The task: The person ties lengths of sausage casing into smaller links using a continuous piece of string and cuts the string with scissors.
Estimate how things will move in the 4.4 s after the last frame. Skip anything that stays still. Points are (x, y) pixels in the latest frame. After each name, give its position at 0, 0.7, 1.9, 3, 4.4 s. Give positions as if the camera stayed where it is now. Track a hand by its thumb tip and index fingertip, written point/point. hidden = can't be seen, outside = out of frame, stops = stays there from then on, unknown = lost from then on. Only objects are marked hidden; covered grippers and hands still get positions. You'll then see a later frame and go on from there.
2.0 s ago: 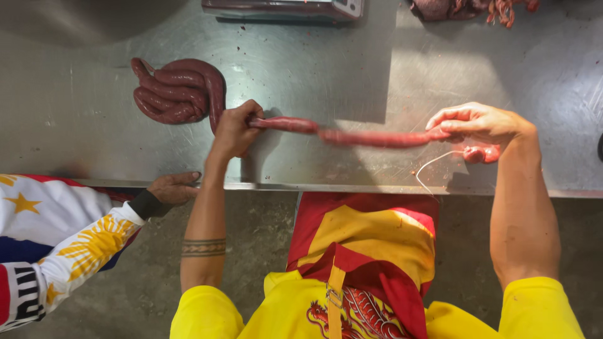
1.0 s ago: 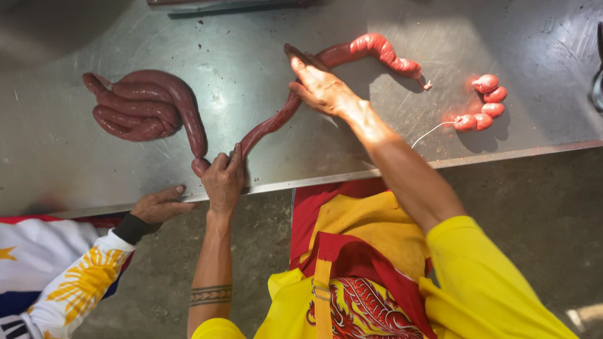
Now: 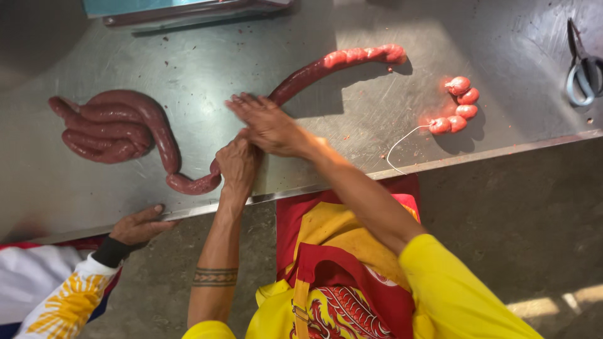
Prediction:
long red stuffed sausage casing: (215, 169) (266, 133) (278, 140) (260, 166) (283, 137)
left hand: (258, 132)/(257, 120) (251, 145)/(235, 138) (355, 96)/(348, 57) (310, 109)/(289, 75) (373, 143)/(400, 103)
right hand: (244, 122)/(234, 92) (402, 72)/(394, 59) (390, 95)/(393, 79) (325, 107)/(337, 75) (383, 135)/(382, 135)

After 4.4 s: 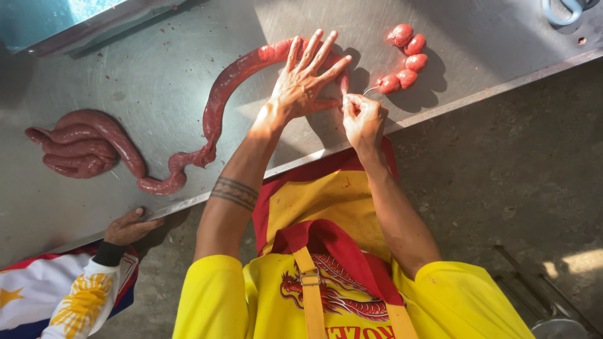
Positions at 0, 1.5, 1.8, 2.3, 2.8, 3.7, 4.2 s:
long red stuffed sausage casing: (212, 127) (214, 112) (220, 103) (226, 110) (211, 103) (210, 98) (222, 95)
short chain of round sausage links: (415, 62) (415, 62) (415, 62) (437, 39) (427, 37) (375, 54) (390, 59)
thin white string: (368, 90) (368, 90) (384, 76) (374, 110) (378, 104) (455, 98) (419, 132)
left hand: (339, 108)/(352, 59) (323, 102)/(322, 104) (380, 114)/(373, 95) (315, 93)/(318, 79) (323, 86)/(323, 94) (333, 90)/(329, 84) (347, 99)/(325, 70)
right hand: (345, 98)/(346, 97) (406, 100)/(404, 104) (365, 158)/(366, 138) (430, 132)/(425, 128) (415, 137)/(421, 108) (546, 145)/(534, 153) (425, 170)/(414, 164)

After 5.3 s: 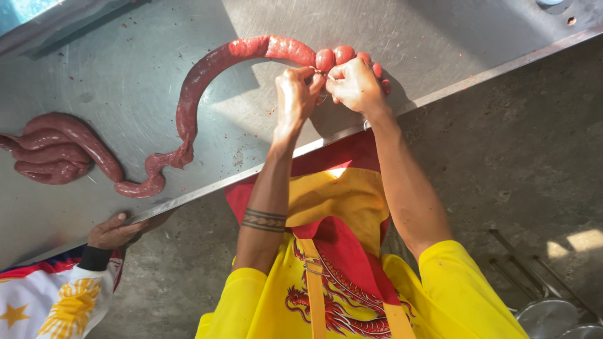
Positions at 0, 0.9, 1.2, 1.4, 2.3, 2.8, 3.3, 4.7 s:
long red stuffed sausage casing: (187, 124) (191, 119) (192, 122) (191, 126) (177, 146) (171, 131) (171, 131) (206, 124)
short chain of round sausage links: (363, 60) (343, 80) (334, 90) (321, 94) (327, 111) (363, 75) (363, 75) (366, 66)
thin white string: (326, 76) (340, 109) (381, 104) (385, 104) (352, 129) (380, 124) (331, 84) hidden
left hand: (317, 71)/(315, 78) (296, 89)/(292, 101) (286, 94)/(284, 106) (275, 98)/(274, 109) (312, 101)/(296, 112) (331, 97)/(320, 105) (337, 116)/(350, 107) (335, 62)/(326, 64)
right hand: (330, 79)/(333, 89) (373, 132)/(369, 123) (448, 121)/(441, 122) (443, 116)/(436, 117) (364, 77)/(381, 103) (414, 134)/(417, 135) (356, 82)/(345, 87) (334, 86)/(341, 81)

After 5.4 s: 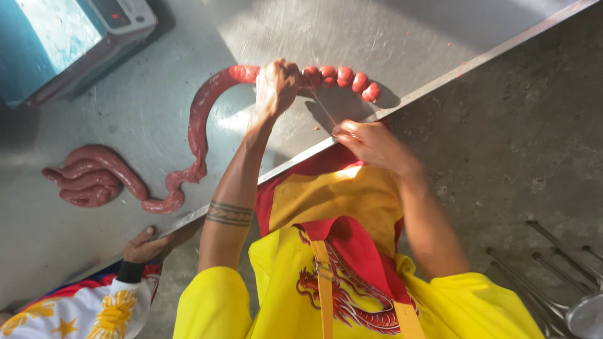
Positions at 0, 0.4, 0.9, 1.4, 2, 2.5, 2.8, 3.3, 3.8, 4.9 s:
long red stuffed sausage casing: (198, 141) (187, 142) (173, 138) (175, 146) (199, 144) (201, 151) (172, 170) (167, 157) (197, 159) (212, 168)
short chain of round sausage links: (344, 76) (333, 67) (327, 70) (327, 70) (337, 78) (332, 88) (335, 75) (347, 4) outside (342, 19)
thin white string: (323, 108) (339, 110) (288, 130) (300, 131) (335, 131) (355, 131) (324, 125) (324, 125) (324, 125) (394, 69)
left hand: (295, 73)/(296, 80) (294, 88)/(290, 93) (298, 119)/(275, 93) (304, 103)/(301, 85) (293, 94)/(293, 100) (283, 88)/(287, 89) (240, 107)/(213, 75) (178, 90)/(204, 101) (235, 105)/(232, 98) (315, 51)/(324, 48)
right hand: (342, 137)/(343, 133) (402, 122)/(394, 126) (332, 152)/(323, 144) (338, 150)/(328, 140) (385, 150)/(379, 154) (418, 145)/(415, 151) (427, 139)/(427, 121) outside (228, 121)/(210, 95) (474, 102)/(489, 80)

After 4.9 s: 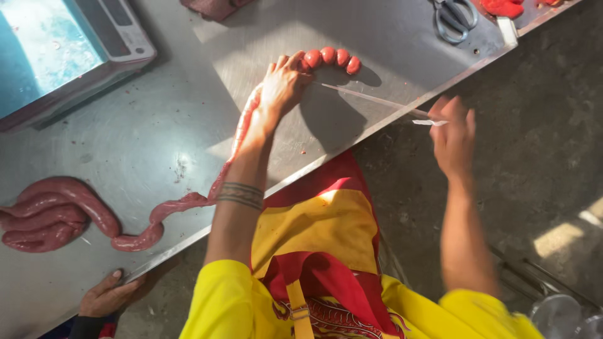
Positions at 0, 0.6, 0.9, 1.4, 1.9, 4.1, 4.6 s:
long red stuffed sausage casing: (219, 184) (215, 187) (225, 189) (198, 194) (214, 184) (229, 167) (226, 176)
short chain of round sausage links: (328, 57) (346, 42) (330, 51) (347, 48) (325, 57) (336, 47) (330, 53)
thin white string: (372, 98) (376, 78) (369, 121) (379, 150) (413, 119) (349, 88) (374, 149)
left hand: (302, 83)/(309, 80) (303, 79)/(284, 31) (289, 71)/(290, 56) (303, 94)/(308, 86) (295, 102)/(309, 80) (296, 58)/(290, 43) (305, 73)/(298, 57)
right hand: (436, 126)/(446, 108) (404, 62)/(412, 42) (297, 140)/(305, 90) (447, 226)/(440, 217) (522, 164)/(551, 146) (383, 72)/(391, 46) (439, 211)/(432, 207)

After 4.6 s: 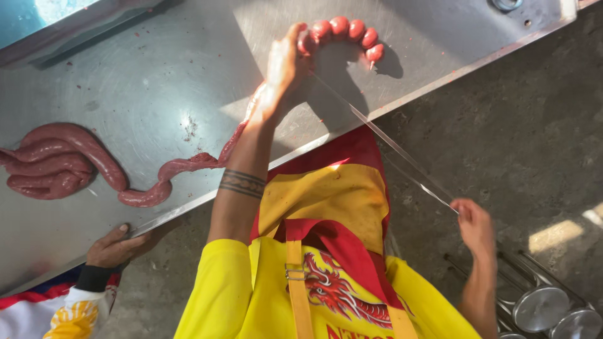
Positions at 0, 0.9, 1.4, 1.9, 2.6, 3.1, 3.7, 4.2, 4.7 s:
long red stuffed sausage casing: (226, 153) (229, 151) (225, 140) (226, 159) (199, 167) (160, 164) (167, 152) (177, 158) (187, 211)
short chain of round sausage links: (340, 27) (330, 35) (330, 24) (327, 30) (307, 1) outside (301, 10) stops
thin white string: (382, 135) (377, 90) (322, 138) (413, 195) (295, 101) stops
left hand: (313, 48)/(306, 30) (309, 66)/(291, 36) (307, 56)/(288, 25) (303, 43)/(303, 34) (180, 189)/(159, 181) (147, 183)/(135, 177) (190, 141)/(164, 128) (201, 162)/(197, 153) (131, 236)/(123, 231)
right hand: (446, 203)/(438, 198) (440, 71)/(451, 49) (352, 178)/(349, 141) (439, 207)/(433, 205) (372, 75)/(393, 46) outside (219, 140)/(196, 126) (215, 127)/(192, 123) (311, 105)/(300, 90)

